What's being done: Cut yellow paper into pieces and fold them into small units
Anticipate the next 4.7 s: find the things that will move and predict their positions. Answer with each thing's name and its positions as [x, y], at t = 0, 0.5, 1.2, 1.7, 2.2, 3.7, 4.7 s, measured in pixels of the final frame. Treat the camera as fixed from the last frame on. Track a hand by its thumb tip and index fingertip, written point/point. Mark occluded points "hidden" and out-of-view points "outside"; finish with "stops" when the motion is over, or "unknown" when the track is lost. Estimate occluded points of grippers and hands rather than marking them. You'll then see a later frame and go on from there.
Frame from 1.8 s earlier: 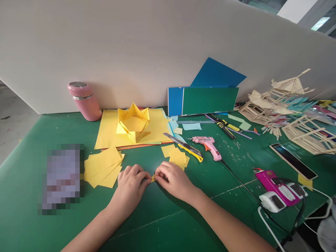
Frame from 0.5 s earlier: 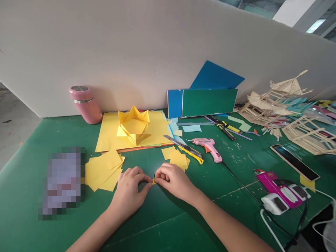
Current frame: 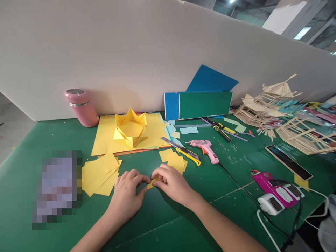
small folded yellow paper unit: [151, 184] [154, 182] [155, 185] [151, 177] [158, 154] [151, 156] [151, 156]
stack of yellow paper rectangles: [101, 175] [101, 175] [101, 175] [101, 175] [101, 175] [101, 175] [109, 178]
left hand: [143, 185]/[148, 183] [143, 186]/[151, 185] [148, 184]/[149, 187] [146, 178]/[147, 183] [146, 181]/[146, 186] [136, 175]/[138, 170] [128, 178]/[117, 189]
right hand: [153, 182]/[153, 182] [162, 179]/[150, 179] [157, 184]/[157, 188] [161, 173]/[154, 178] [162, 156]/[161, 160] [156, 171]/[149, 169] [146, 190]/[138, 194]

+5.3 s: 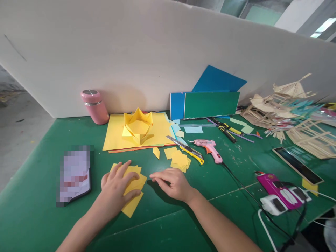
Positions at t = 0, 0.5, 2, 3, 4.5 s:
stack of yellow paper rectangles: [129, 189] [150, 205] [154, 222] stops
creased yellow paper rectangle: hidden hidden [145, 172] [152, 179] [151, 181]
left hand: [134, 188]/[137, 181] [151, 202]/[151, 181] [145, 173]/[141, 165] [149, 181]/[149, 177] [146, 179]/[146, 179]
right hand: [156, 178]/[149, 179] [153, 206]/[148, 189] [154, 182]/[154, 157] [156, 176]/[158, 166] [157, 174]/[162, 179]

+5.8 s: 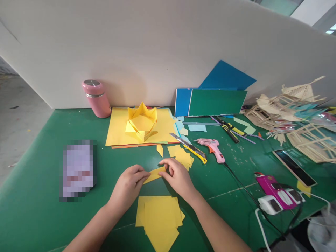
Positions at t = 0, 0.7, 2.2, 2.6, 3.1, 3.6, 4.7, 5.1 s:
left hand: [146, 173]/[151, 177] [146, 173]/[151, 177] [148, 173]/[151, 178] [147, 174]/[152, 177] [135, 185]/[154, 178] [136, 193]/[147, 189] [143, 181]/[142, 171] [138, 179]/[140, 180]
right hand: [161, 172]/[159, 165] [153, 179]/[155, 184] [170, 173]/[174, 177] [161, 172]/[163, 179] [159, 175]/[154, 180] [159, 177]/[155, 181] [152, 173]/[150, 178] [151, 181]/[153, 182]

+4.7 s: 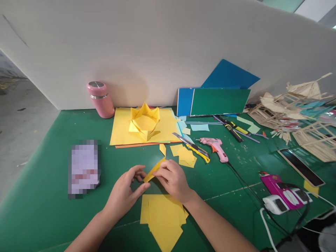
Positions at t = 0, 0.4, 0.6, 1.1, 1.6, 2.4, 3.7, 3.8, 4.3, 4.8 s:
creased yellow paper rectangle: [154, 170] [155, 174] [152, 179] [155, 169] [155, 168] [155, 170] stops
left hand: [146, 180]/[145, 170] [141, 178]/[144, 178] [141, 178]/[145, 182] [145, 180]/[150, 178] [144, 178]/[148, 176] [147, 181]/[149, 184] [145, 187]/[148, 188] [143, 185]/[146, 184] [142, 182]/[145, 183] [145, 185]/[149, 183]
right hand: [156, 172]/[153, 177] [155, 179]/[156, 181] [151, 184]/[153, 185] [151, 181]/[155, 186] [151, 177]/[155, 183] [153, 181]/[149, 181] stops

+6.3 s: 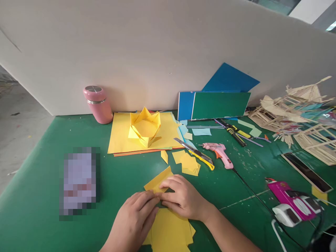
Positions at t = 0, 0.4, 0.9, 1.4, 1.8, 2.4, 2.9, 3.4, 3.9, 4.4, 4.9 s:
stack of yellow paper rectangles: [169, 232] [169, 232] [169, 232] [169, 232] [169, 232] [169, 232] [169, 232] [173, 229] [175, 238] [173, 234] [173, 234]
creased yellow paper rectangle: [159, 181] [159, 180] [162, 185] [165, 192] [166, 193] [167, 191] [166, 191] [168, 194] stops
left hand: [155, 205]/[162, 199] [159, 206]/[164, 196] [160, 210]/[163, 195] [158, 210]/[160, 200] [157, 209]/[160, 200] [157, 207]/[160, 195] [157, 208]/[160, 195] [155, 202]/[161, 198] [160, 207]/[162, 197] [155, 209]/[160, 197] [157, 211]/[163, 199]
right hand: [163, 200]/[157, 197] [166, 197]/[164, 201] [167, 183]/[159, 174] [169, 184]/[159, 174] [170, 185]/[158, 177] [169, 184]/[159, 176] [170, 185]/[158, 178] [170, 186]/[158, 179] [171, 186]/[160, 179] [169, 188]/[159, 175] [165, 184]/[159, 181]

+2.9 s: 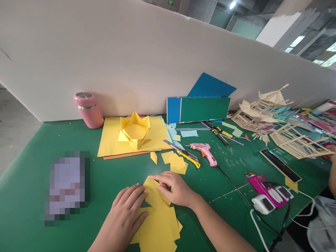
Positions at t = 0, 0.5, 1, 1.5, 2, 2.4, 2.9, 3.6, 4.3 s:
stack of yellow paper rectangles: [157, 229] [160, 227] [163, 236] [161, 232] [161, 232] [161, 232] [161, 231] [165, 229] [159, 228]
creased yellow paper rectangle: [155, 192] [157, 194] [159, 196] [158, 197] [158, 196] [159, 196] [158, 194] [161, 187] [153, 191]
left hand: [146, 208]/[149, 196] [144, 203]/[150, 198] [149, 207]/[151, 197] [144, 209]/[149, 197] [146, 212]/[152, 200] [143, 214]/[153, 202] [144, 222]/[160, 214] outside/[180, 251] [141, 201]/[150, 189]
right hand: [159, 185]/[148, 180] [158, 186]/[148, 180] [160, 187]/[149, 180] [158, 189]/[148, 176] [155, 185]/[149, 183] [154, 184]/[151, 186] [154, 180]/[153, 183] [164, 174]/[164, 171] [152, 178]/[149, 171]

